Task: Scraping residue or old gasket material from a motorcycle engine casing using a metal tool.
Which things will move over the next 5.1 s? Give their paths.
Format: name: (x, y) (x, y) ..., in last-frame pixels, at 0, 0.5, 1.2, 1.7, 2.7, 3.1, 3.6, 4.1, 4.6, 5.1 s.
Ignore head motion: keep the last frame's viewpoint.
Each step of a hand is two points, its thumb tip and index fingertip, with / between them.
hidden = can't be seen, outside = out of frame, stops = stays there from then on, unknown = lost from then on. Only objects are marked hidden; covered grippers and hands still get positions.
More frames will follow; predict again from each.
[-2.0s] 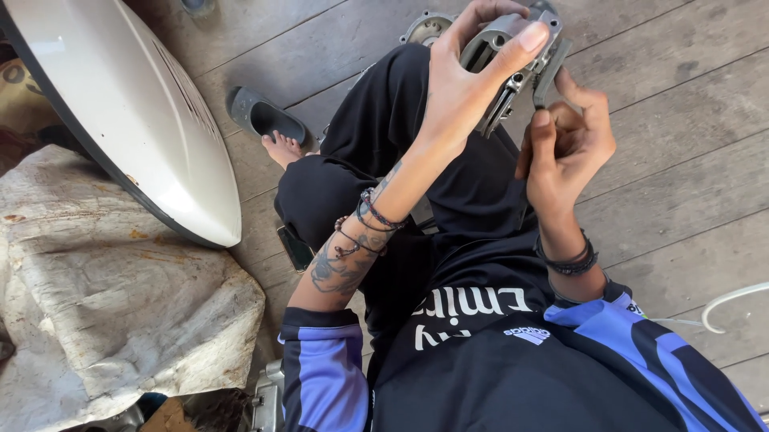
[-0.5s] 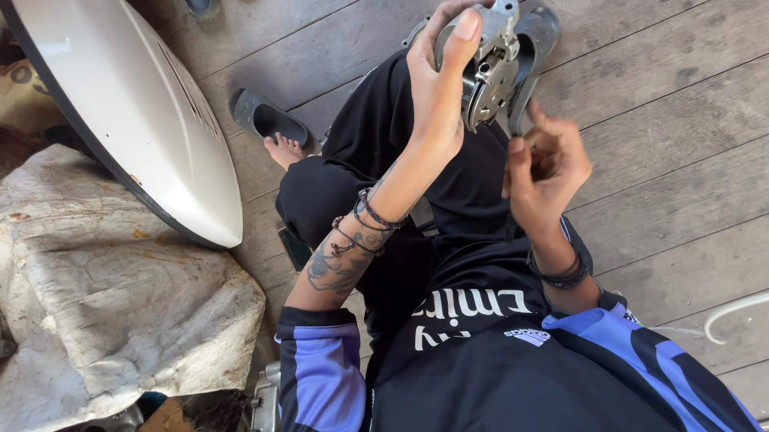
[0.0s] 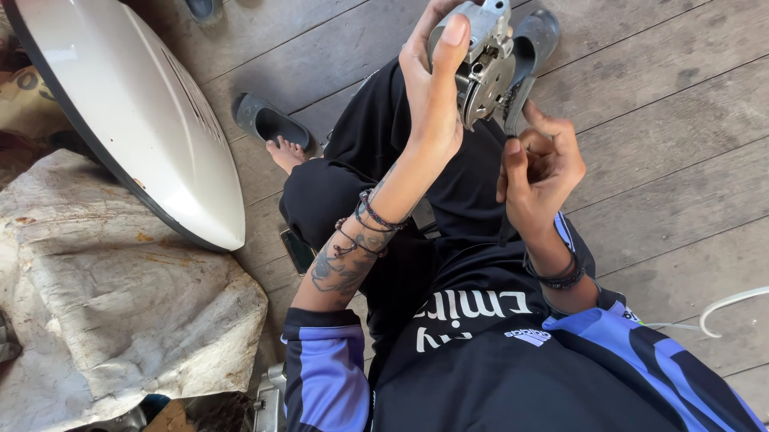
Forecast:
gray metal engine casing: (479, 62) (497, 69) (496, 54) (491, 57) (488, 63) (488, 61) (491, 64) (484, 61) stops
small dark wire brush: (511, 127) (526, 127) (511, 137) (508, 135) (505, 133) (494, 134) (496, 134) (479, 152) (478, 162) (501, 127)
left hand: (463, 27)/(478, 3) (501, 40)/(511, 21) (529, 53)/(502, 10) (526, 60)/(496, 11) (505, 50)/(493, 12) (496, 21)/(494, 15) (501, 16)/(501, 20) (490, 14)/(493, 17) outside (487, 8)/(498, 13)
right hand: (519, 136)/(522, 114) (532, 137)/(539, 111) (521, 148)/(521, 123) (518, 147)/(520, 123) (516, 144)/(516, 117) (498, 147)/(505, 120) (498, 146)/(508, 122) (480, 167)/(490, 143) (482, 175)/(489, 153) (504, 139)/(512, 110)

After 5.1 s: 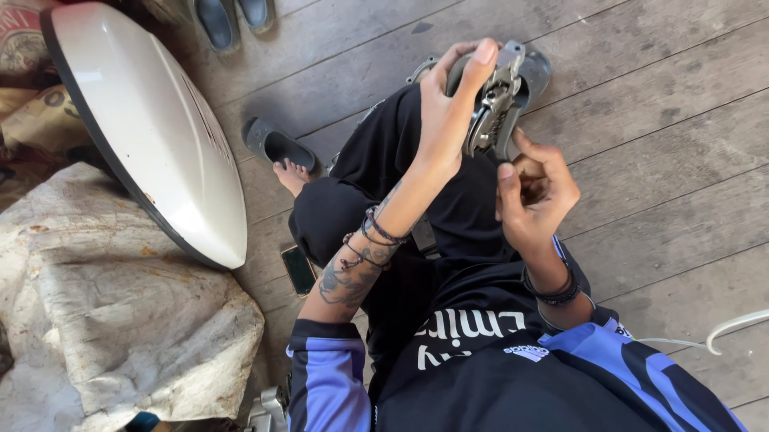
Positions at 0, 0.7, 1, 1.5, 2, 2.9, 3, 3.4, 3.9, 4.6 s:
small dark wire brush: (502, 152) (515, 144) (517, 140) (505, 161) (522, 134) (501, 155) (492, 171) (491, 174) (516, 141) (500, 158)
left hand: (491, 51)/(500, 55) (504, 66)/(502, 58) (509, 71)/(504, 58) (509, 75)/(510, 59) (511, 78)/(507, 60) (456, 46)/(479, 47) (450, 45)/(476, 48) (459, 48)/(483, 55) (479, 57)/(490, 49) (491, 62)/(494, 55)
right hand: (505, 164)/(513, 138) (520, 154)/(529, 129) (523, 151)/(529, 126) (510, 170)/(518, 144) (532, 143)/(533, 119) (505, 165)/(512, 140) (495, 181)/(498, 160) (495, 184)/(498, 163) (519, 152)/(525, 129) (504, 167)/(508, 145)

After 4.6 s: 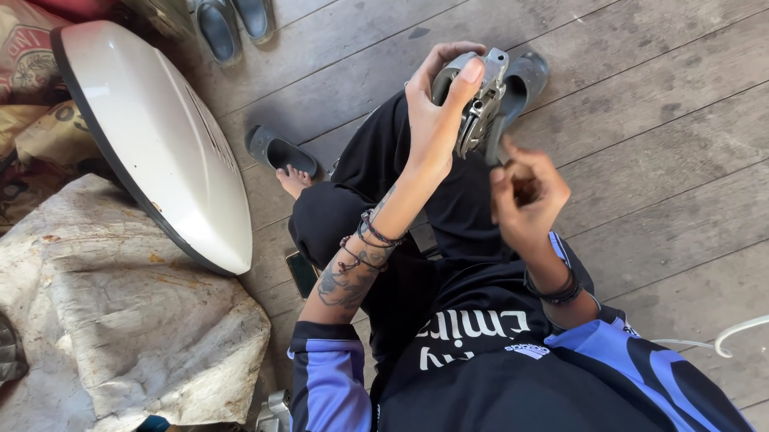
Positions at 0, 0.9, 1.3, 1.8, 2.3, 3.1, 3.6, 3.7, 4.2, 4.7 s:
small dark wire brush: (493, 158) (486, 164) (488, 163) (503, 148) (505, 137) (509, 145) (507, 149) (504, 151) (508, 137) (506, 136)
left hand: (478, 65)/(482, 58) (454, 62)/(466, 50) (459, 65)/(467, 50) (469, 70)/(479, 58) (482, 75)/(482, 63) (500, 94)/(487, 59) (500, 97)/(487, 58) stops
right hand: (497, 167)/(501, 146) (493, 173)/(495, 151) (495, 171)/(497, 150) (509, 157)/(512, 133) (510, 147)/(515, 121) (520, 154)/(515, 124) (516, 158)/(514, 130) (514, 159)/(513, 130) (516, 148)/(520, 119) (514, 147)/(518, 120)

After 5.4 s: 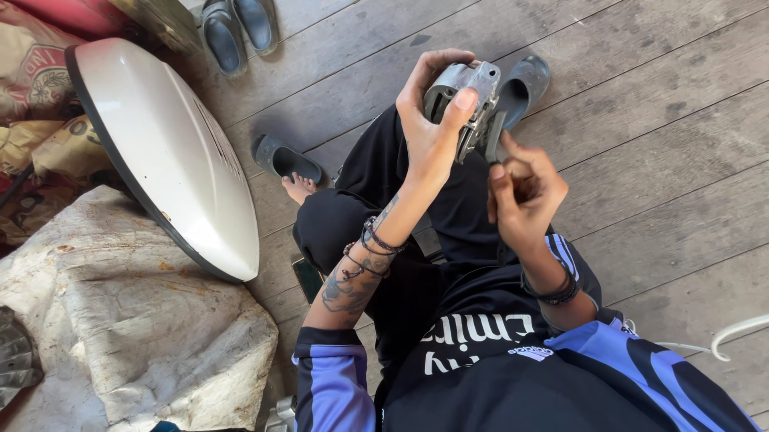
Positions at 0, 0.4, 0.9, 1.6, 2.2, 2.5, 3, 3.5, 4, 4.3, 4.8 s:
small dark wire brush: (491, 155) (497, 149) (502, 139) (495, 154) (492, 156) (487, 162) (492, 159) (491, 163) (490, 155) stops
left hand: (471, 89)/(472, 65) (475, 89)/(473, 63) (444, 65)/(463, 60) (445, 67)/(464, 58) (444, 66)/(461, 56) (442, 68)/(455, 56) (445, 70)/(462, 58) (465, 77)/(474, 61) (456, 77)/(466, 61) (459, 77)/(470, 62) (466, 77)/(477, 67)
right hand: (499, 165)/(502, 138) (503, 160)/(507, 131) (506, 149)/(511, 127) (500, 163)/(504, 143) (497, 164)/(503, 142) (492, 171)/(496, 148) (498, 169)/(502, 146) (497, 172)/(499, 148) (497, 165)/(501, 139) (494, 172)/(500, 144) (500, 166)/(505, 142)

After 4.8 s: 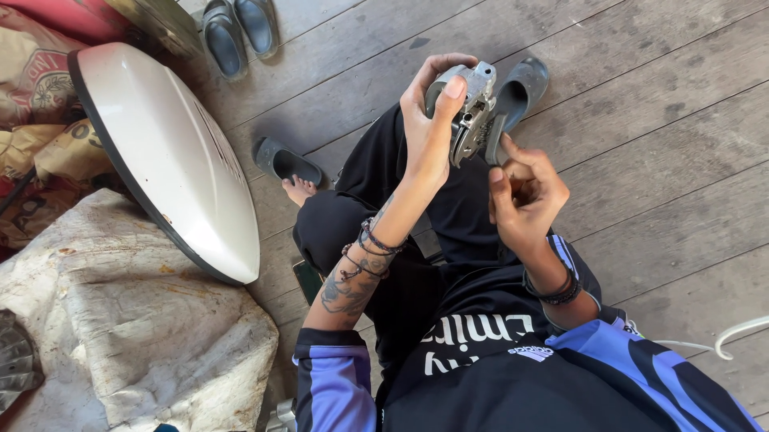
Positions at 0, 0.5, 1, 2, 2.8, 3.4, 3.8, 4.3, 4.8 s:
small dark wire brush: (491, 157) (498, 141) (487, 158) (498, 155) (495, 171) (492, 166) (492, 164) (483, 171) (471, 185)
left hand: (462, 79)/(474, 69) (473, 79)/(471, 65) (475, 87)/(459, 58) (500, 115)/(464, 58) (488, 87)/(484, 75) (484, 83)/(478, 68) (489, 79)/(488, 74) (479, 75)/(478, 69) (464, 68)/(474, 68)
right hand: (497, 167)/(502, 143) (506, 148)/(507, 122) (497, 164)/(498, 139) (509, 163)/(507, 137) (503, 179)/(505, 154) (501, 175)/(502, 149) (496, 173)/(505, 149) (487, 182)/(494, 159) (475, 195)/(479, 173)

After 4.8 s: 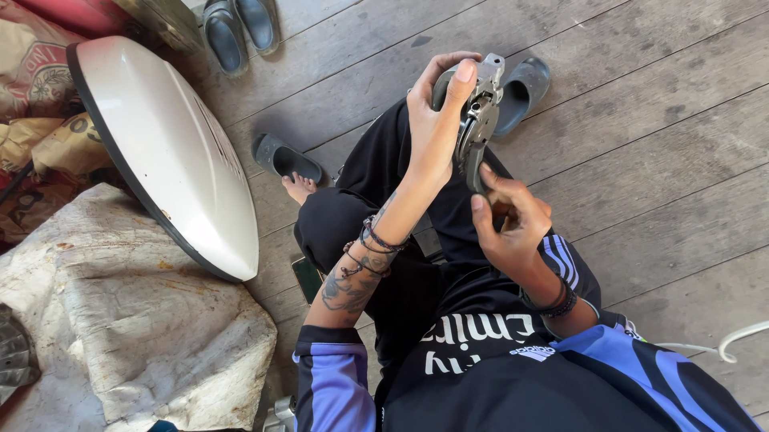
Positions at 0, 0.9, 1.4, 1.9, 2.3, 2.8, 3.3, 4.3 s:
small dark wire brush: (475, 184) (490, 172) (492, 171) (502, 156) (496, 167) (507, 145) (515, 153) (506, 143)
left hand: (470, 66)/(480, 66) (458, 60)/(475, 64) (484, 82)/(483, 65) (498, 95)/(487, 65) (498, 98)/(486, 64) (503, 102)/(486, 64) (516, 123)/(491, 70) (455, 65)/(473, 62)
right hand: (478, 194)/(483, 172) (495, 181)/(498, 159) (497, 179)/(502, 157) (508, 168)/(514, 140) (503, 177)/(511, 150) (515, 155)/(516, 127) (527, 160)/(524, 131) (509, 154)/(513, 133)

